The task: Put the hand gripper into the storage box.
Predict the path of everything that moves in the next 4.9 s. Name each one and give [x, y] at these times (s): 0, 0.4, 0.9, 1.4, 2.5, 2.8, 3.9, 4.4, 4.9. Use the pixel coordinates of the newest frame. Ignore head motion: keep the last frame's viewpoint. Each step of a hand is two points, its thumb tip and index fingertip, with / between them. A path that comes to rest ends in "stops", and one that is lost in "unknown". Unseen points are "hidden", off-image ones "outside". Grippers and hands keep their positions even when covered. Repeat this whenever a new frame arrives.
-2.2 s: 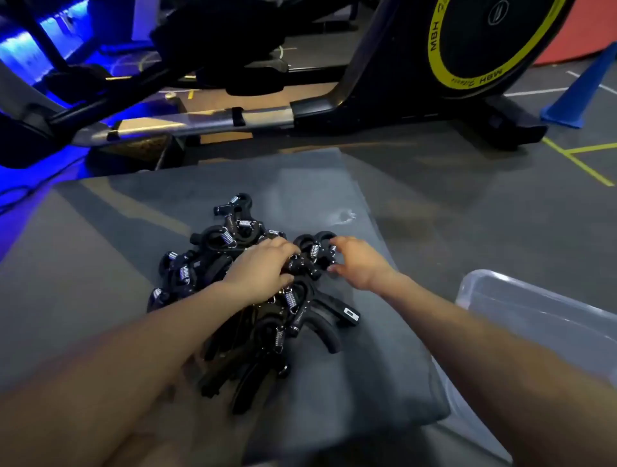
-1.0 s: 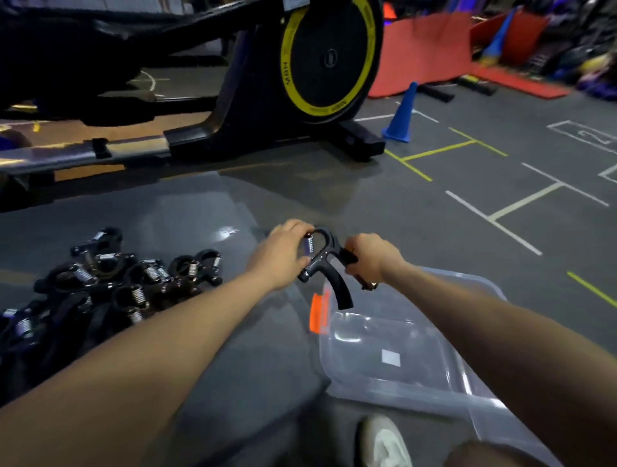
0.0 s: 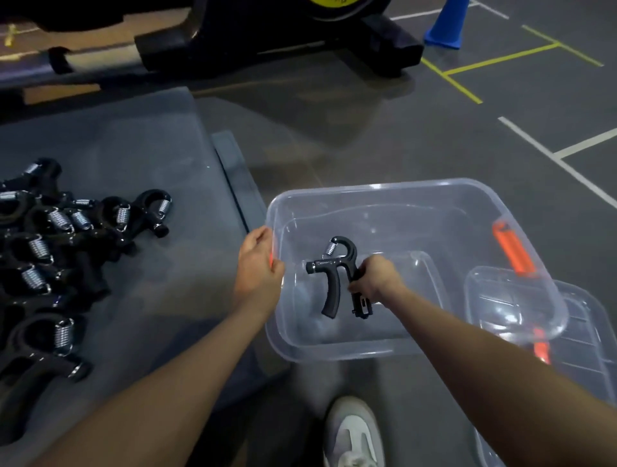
black hand gripper: [339, 272] [318, 256] [309, 269] [311, 274] hidden hidden [312, 279] stops
black hand gripper: [37, 361] [37, 361] [37, 361] [37, 361] [31, 365] [21, 376] [330, 210] [328, 232] [312, 266]
clear plastic storage box with orange latches: [410, 272] [394, 256] [391, 257] [397, 262] stops
left hand: [272, 260]/[268, 227] [266, 245]/[260, 212] [268, 247]/[262, 214] [270, 247]/[264, 215] outside outside [316, 228]/[314, 222] [291, 224]/[288, 212] [275, 230]/[266, 199]
right hand: [349, 289]/[355, 286] [325, 272]/[333, 270] [319, 286]/[322, 281] [330, 289]/[330, 279] [62, 357]/[85, 333] [59, 368]/[46, 358] [341, 187]/[335, 190] [329, 262]/[333, 255] [313, 286]/[326, 274]

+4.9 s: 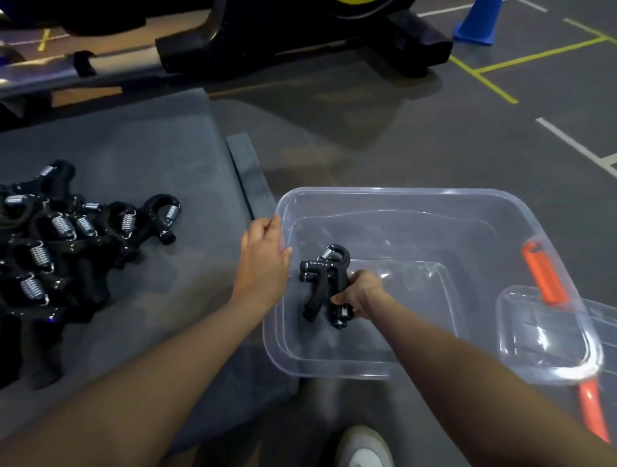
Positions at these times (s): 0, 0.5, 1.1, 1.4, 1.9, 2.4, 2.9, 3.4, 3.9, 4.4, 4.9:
black hand gripper: [24, 310] [24, 310] [24, 310] [19, 313] [11, 317] [23, 290] [121, 170] [281, 171] [349, 260] [327, 275] [325, 281]
left hand: [286, 242]/[277, 207] [284, 244]/[275, 209] [180, 250]/[178, 224] outside outside [4, 314]/outside [123, 212]/[118, 189] [269, 209]/[271, 177] [286, 249]/[277, 213] stops
right hand: [326, 302]/[340, 290] [346, 297]/[343, 285] [266, 218]/[273, 199] [69, 241]/[77, 218] [57, 308]/[72, 297] [72, 284]/[66, 278] [163, 172]/[183, 176] [290, 181]/[279, 176] [359, 269]/[359, 261] [336, 278]/[330, 273] [340, 274]/[341, 259]

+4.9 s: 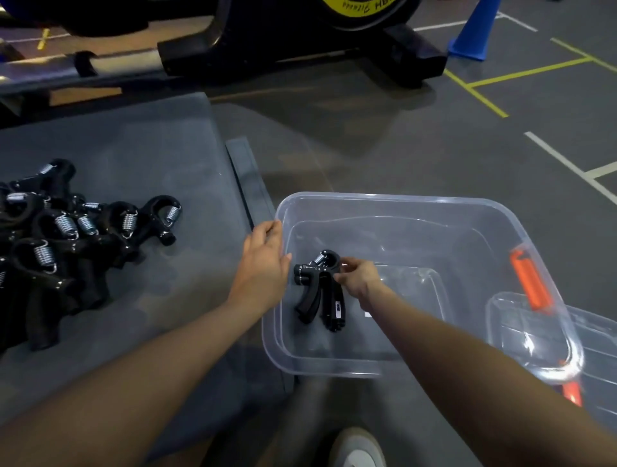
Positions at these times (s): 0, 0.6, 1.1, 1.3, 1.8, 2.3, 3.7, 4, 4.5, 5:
black hand gripper: [322, 284] [315, 299] [315, 299] [315, 299] [315, 299] [315, 299] [315, 299] hidden hidden hidden
black hand gripper: [153, 221] [153, 221] [146, 219] [141, 220] [150, 227] [193, 205] [328, 272] [322, 280] [323, 288] [323, 288]
black hand gripper: [34, 279] [34, 279] [34, 279] [34, 279] [34, 279] [34, 279] [34, 279] [34, 279] [34, 279] [49, 294]
left hand: [287, 251]/[277, 217] [175, 250]/[174, 225] [43, 258]/[44, 230] [48, 249]/[46, 222] [107, 220]/[104, 196] [183, 214]/[189, 208] [282, 240]/[281, 206] [279, 240]/[280, 208] [287, 240]/[281, 211] [141, 268]/[142, 240]
right hand: [336, 278]/[337, 263] [229, 214]/[240, 203] [120, 217]/[144, 213] [121, 218]/[124, 215] [172, 209]/[166, 203] [205, 176]/[195, 163] [334, 265]/[348, 266] [327, 274]/[333, 272] [332, 259]/[333, 252] [210, 227]/[222, 215]

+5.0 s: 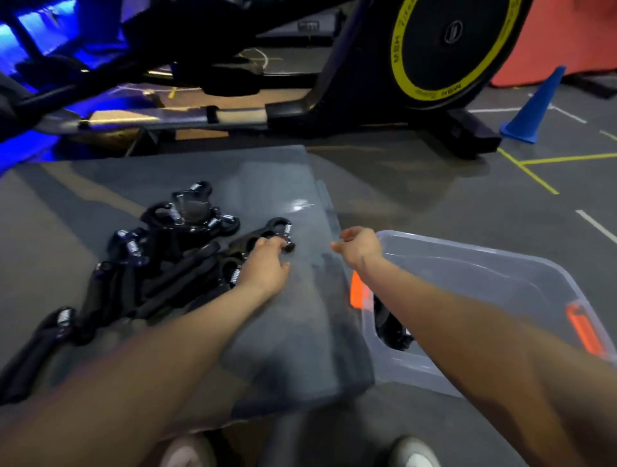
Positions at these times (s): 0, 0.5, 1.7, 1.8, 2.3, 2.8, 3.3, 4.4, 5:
black hand gripper: [222, 285] [216, 285] [321, 222] [341, 222] [443, 244] [454, 302] [438, 317] [430, 328] [430, 328]
black hand gripper: [251, 262] [251, 262] [251, 262] [251, 262] [251, 262] [251, 262] [251, 262] [251, 262] [277, 281]
left hand: [287, 263]/[285, 245] [198, 294]/[196, 270] [335, 255]/[319, 240] [341, 247]/[334, 237] [438, 247]/[450, 253] [429, 304]/[415, 272] [405, 327]/[403, 284] [339, 264]/[338, 247] [252, 293]/[248, 274]
right hand: [330, 244]/[337, 237] [248, 270]/[259, 261] [338, 221]/[340, 231] [351, 221]/[354, 233] [436, 273]/[441, 270] [459, 324]/[463, 325] [446, 338]/[457, 337] [365, 256]/[368, 250] [284, 292]/[291, 283]

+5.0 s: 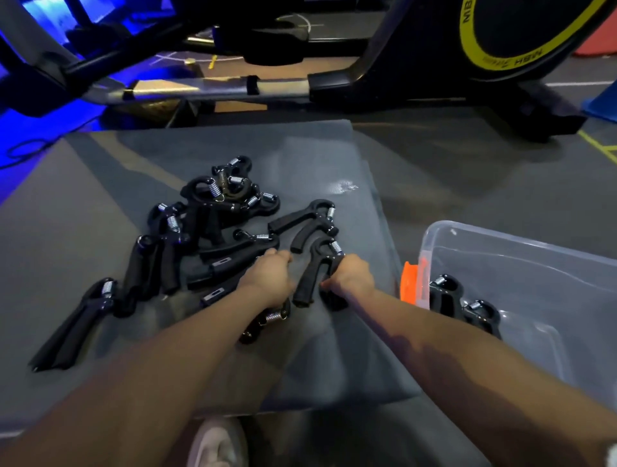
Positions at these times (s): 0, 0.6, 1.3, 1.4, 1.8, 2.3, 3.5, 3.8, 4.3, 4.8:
black hand gripper: [321, 270] [399, 227] [526, 267] [532, 275] [540, 303] [502, 323] [495, 326] stops
black hand gripper: [258, 318] [258, 318] [258, 318] [258, 318] [258, 318] [258, 318] hidden hidden [255, 308] [263, 305]
left hand: [294, 281]/[289, 259] [405, 217]/[408, 236] [518, 270]/[494, 258] [520, 281]/[501, 268] [503, 285]/[497, 275] [428, 246]/[433, 220] [419, 247]/[413, 231] [328, 259]/[326, 240] [237, 311]/[245, 284] [238, 313]/[259, 282]
right hand: [326, 282]/[334, 272] [396, 244]/[390, 239] [520, 271]/[531, 287] [525, 285]/[561, 297] [529, 314]/[548, 318] [515, 333]/[516, 333] [469, 255]/[472, 248] [362, 254]/[364, 245] [269, 302]/[274, 286] [288, 293]/[290, 294]

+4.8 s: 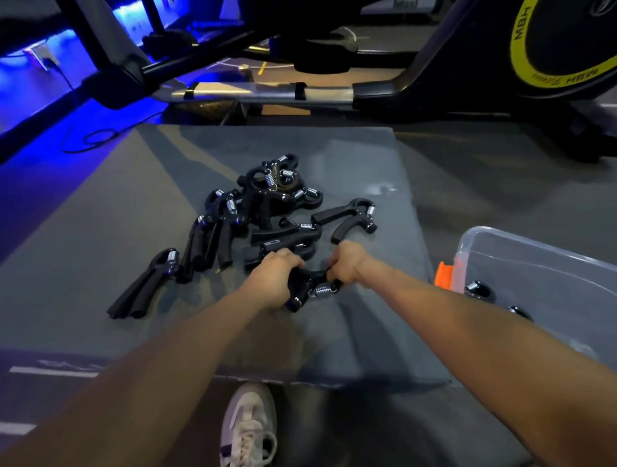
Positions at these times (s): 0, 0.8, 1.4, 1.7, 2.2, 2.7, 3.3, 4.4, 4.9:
black hand gripper: [307, 284] [469, 219] [573, 251] [569, 295] [537, 330] [530, 328] [525, 333] [518, 315] [518, 315]
black hand gripper: [284, 253] [284, 253] [284, 253] [284, 253] [284, 253] [284, 253] [284, 253] [284, 253] [292, 270]
left hand: [285, 288]/[304, 263] [460, 223]/[451, 223] [559, 257]/[558, 247] [491, 259]/[483, 229] [455, 274]/[458, 247] [454, 270]/[462, 240] [456, 271]/[462, 240] [297, 289]/[293, 268] [292, 295]/[280, 280]
right hand: [329, 276]/[331, 278] [494, 218]/[494, 225] [555, 280]/[579, 274] [561, 320]/[585, 321] [543, 354]/[548, 354] [529, 348]/[547, 347] [537, 348]/[535, 339] [317, 252]/[328, 243] [313, 258]/[323, 250]

